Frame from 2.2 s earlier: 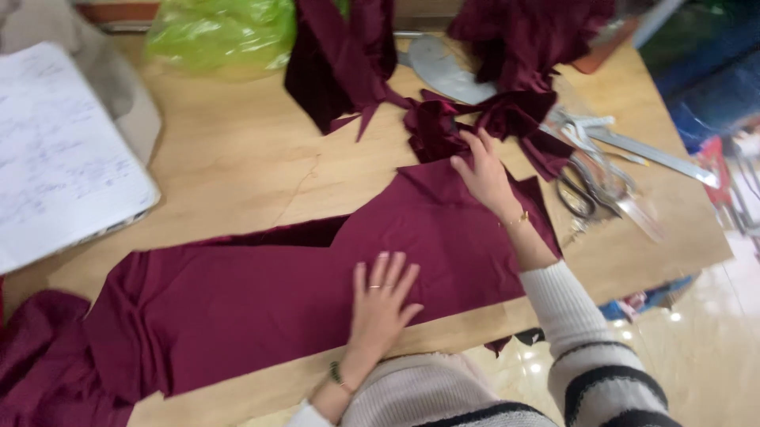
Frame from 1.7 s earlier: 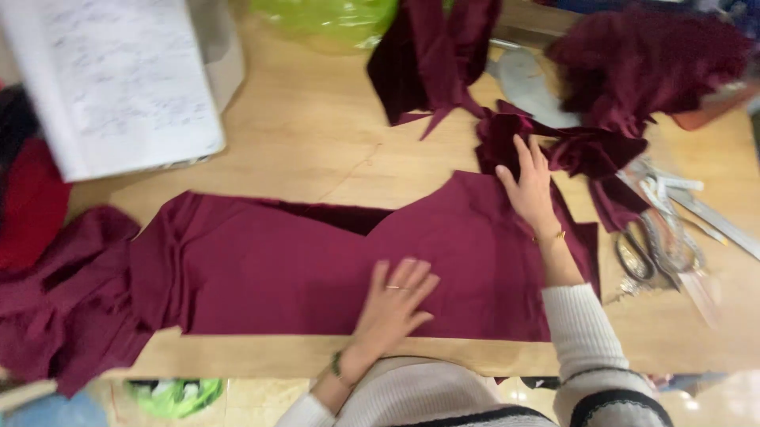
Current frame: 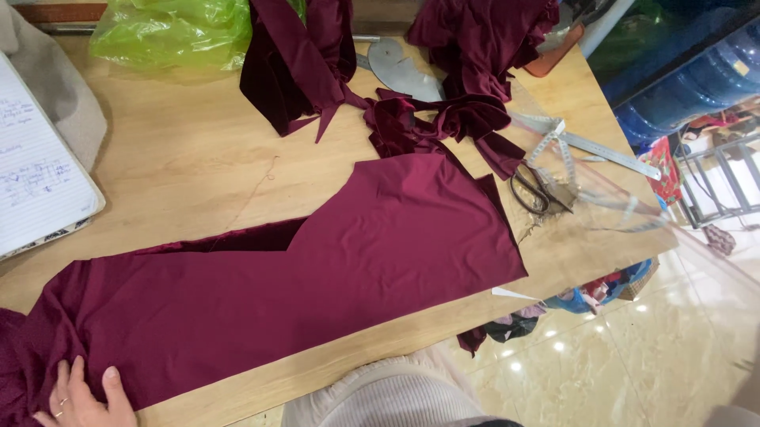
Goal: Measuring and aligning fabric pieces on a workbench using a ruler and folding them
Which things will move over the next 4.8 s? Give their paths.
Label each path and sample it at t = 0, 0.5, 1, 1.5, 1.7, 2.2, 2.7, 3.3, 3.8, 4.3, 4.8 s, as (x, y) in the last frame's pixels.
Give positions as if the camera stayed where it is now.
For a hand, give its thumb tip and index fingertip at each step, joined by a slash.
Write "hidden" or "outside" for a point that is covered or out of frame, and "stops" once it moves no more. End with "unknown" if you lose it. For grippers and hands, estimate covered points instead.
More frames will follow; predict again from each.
clear plastic ruler: hidden hidden hidden (294, 196) (160, 222) (227, 348) (230, 356) (179, 377) (192, 370) (223, 356) (255, 344)
large burgundy velvet panel: (297, 285) (298, 272) (279, 286) stops
left hand: (111, 366)/(77, 358) (83, 371)/(48, 354) (73, 395)/(48, 379) (233, 373)/(238, 325) (242, 346)/(258, 325) (133, 402)/(105, 409) (154, 381)/(125, 382) (83, 409)/(56, 390) (100, 405)/(71, 388) (113, 401)/(89, 376) (224, 363)/(205, 346)

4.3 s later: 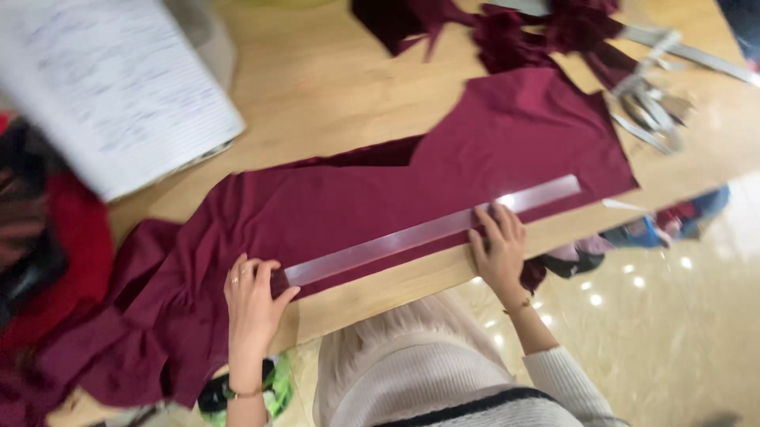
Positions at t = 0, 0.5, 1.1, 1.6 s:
clear plastic ruler: (410, 237) (419, 236) (380, 202) (364, 113)
left hand: (296, 289)/(276, 267) (380, 261)/(363, 245) (338, 215)/(328, 202) (351, 123)/(338, 110)
right hand: (473, 231)/(478, 209) (479, 229)/(485, 206) (572, 176)/(578, 151) (508, 62)/(523, 20)

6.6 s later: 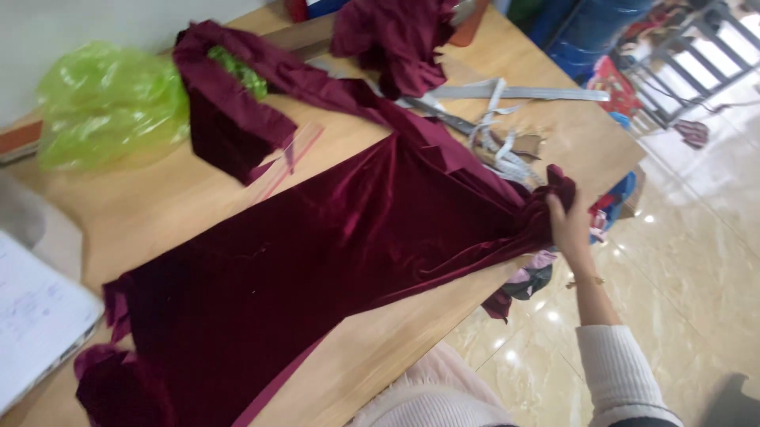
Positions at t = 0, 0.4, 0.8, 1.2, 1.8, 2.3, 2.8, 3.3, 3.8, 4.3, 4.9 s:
large burgundy velvet panel: (309, 261) (309, 280) (315, 286) (319, 289) (318, 304) (318, 308) (338, 308) (341, 317) (332, 285) (294, 278) (301, 297)
long burgundy fabric offcut: (327, 89) (315, 91) (318, 94) (369, 74) (357, 88) stops
right hand: (553, 194)/(568, 179) (516, 197)/(528, 183) (421, 146)/(428, 139) (535, 82)/(536, 86) (393, 204)/(388, 181) (419, 238)/(417, 211) (400, 161)/(393, 144) (423, 146)/(421, 142) (518, 75)/(520, 70) (400, 129)/(402, 100) (440, 219)/(443, 184)

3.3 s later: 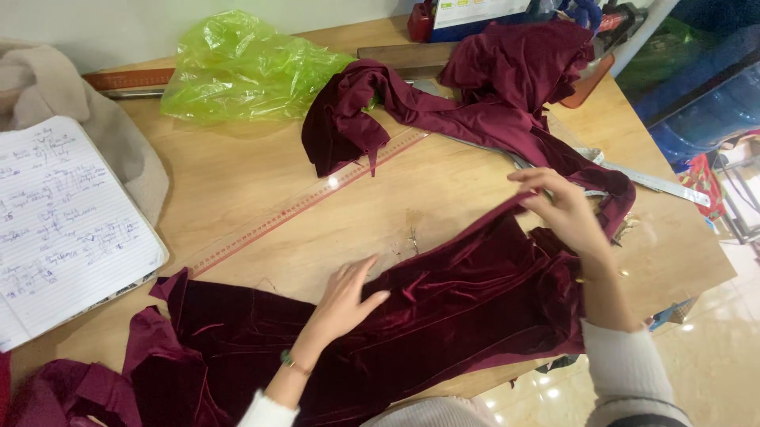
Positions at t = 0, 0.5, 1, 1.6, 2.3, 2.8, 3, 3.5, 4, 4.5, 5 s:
clear plastic ruler: (291, 211) (291, 211) (291, 211) (291, 211) (307, 194) (300, 173) (310, 162) (288, 158) (363, 112) (386, 169) (347, 127)
large burgundy velvet panel: (386, 338) (388, 306) (348, 283) (346, 303) (342, 314) (345, 292) (344, 287) (351, 281) (361, 274) (363, 282) (357, 276)
left hand: (387, 293)/(381, 260) (243, 295)/(239, 289) (213, 267)/(190, 250) (228, 383)/(176, 363) (304, 262)/(280, 236) (310, 256)/(287, 227) (312, 259)/(289, 228) (325, 256)/(303, 223) (248, 265)/(227, 243) (229, 243)/(219, 244) (193, 219)/(187, 225)
right hand: (519, 199)/(519, 195) (640, 159)/(645, 155) (490, 170)/(501, 143) (501, 269)/(514, 236) (357, 181)/(350, 158) (353, 174)/(354, 147) (351, 173)/(350, 144) (317, 156)/(329, 138) (490, 119)/(506, 146) (467, 162)/(477, 185) (457, 132)/(476, 155)

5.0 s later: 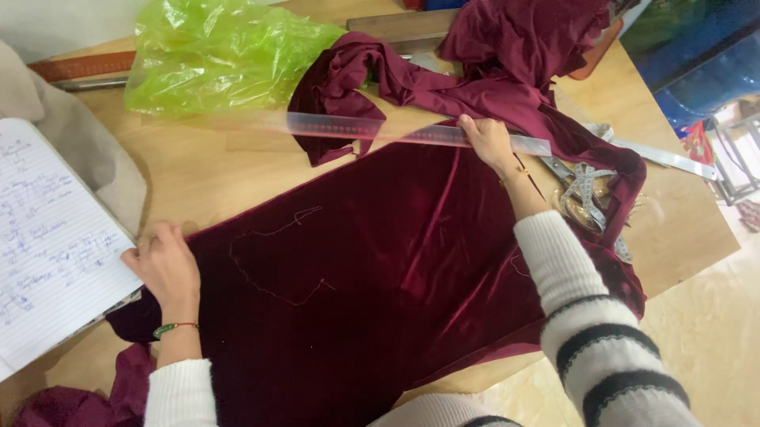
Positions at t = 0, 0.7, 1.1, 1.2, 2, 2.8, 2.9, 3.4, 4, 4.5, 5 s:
clear plastic ruler: (350, 128) (352, 389) outside outside outside outside outside outside (275, 414) (339, 328) (343, 343)
left hand: (178, 227)/(172, 235) (370, 374)/(358, 322) (263, 377)/(289, 386) (259, 382)/(283, 383) (256, 387)/(284, 379) (281, 393)/(322, 360) (292, 387)/(333, 352) (264, 400)/(221, 390) (224, 396)/(178, 395) (218, 385)/(183, 381) (216, 382)/(189, 376)
right hand: (462, 115)/(482, 140) (455, 360)/(467, 377) (512, 333)/(516, 317) (524, 335)/(535, 337) (520, 285)/(538, 262) (397, 400)/(376, 353) (385, 405)/(364, 364) (411, 303)/(395, 270) (395, 288)/(381, 264) (401, 297)/(396, 274) (512, 217)/(516, 203)

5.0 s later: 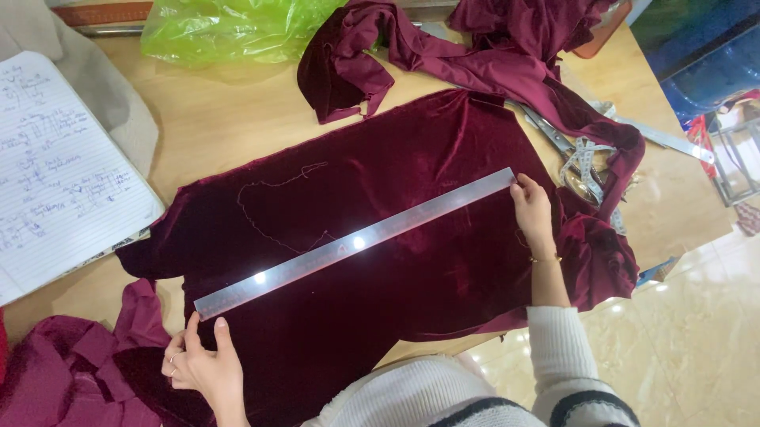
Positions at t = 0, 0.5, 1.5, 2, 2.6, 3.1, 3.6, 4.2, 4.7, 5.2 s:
clear plastic ruler: (356, 243) (371, 236) (384, 227) (386, 226) (381, 230) (387, 233) (391, 231) (393, 232) (404, 226) (404, 225)
left hand: (221, 322)/(196, 314) (221, 313)/(206, 307) (246, 305)/(227, 296) (251, 299)/(232, 293) (252, 303)/(231, 293) (253, 309)/(235, 298) (253, 308)/(234, 298) (249, 311)/(233, 300) (254, 323)/(247, 316) (332, 320)/(332, 316)
right hand: (514, 185)/(519, 174) (537, 173)/(531, 172) (534, 172)/(532, 167) (525, 174)/(532, 166) (529, 175)/(530, 165) (538, 176)/(537, 170) stops

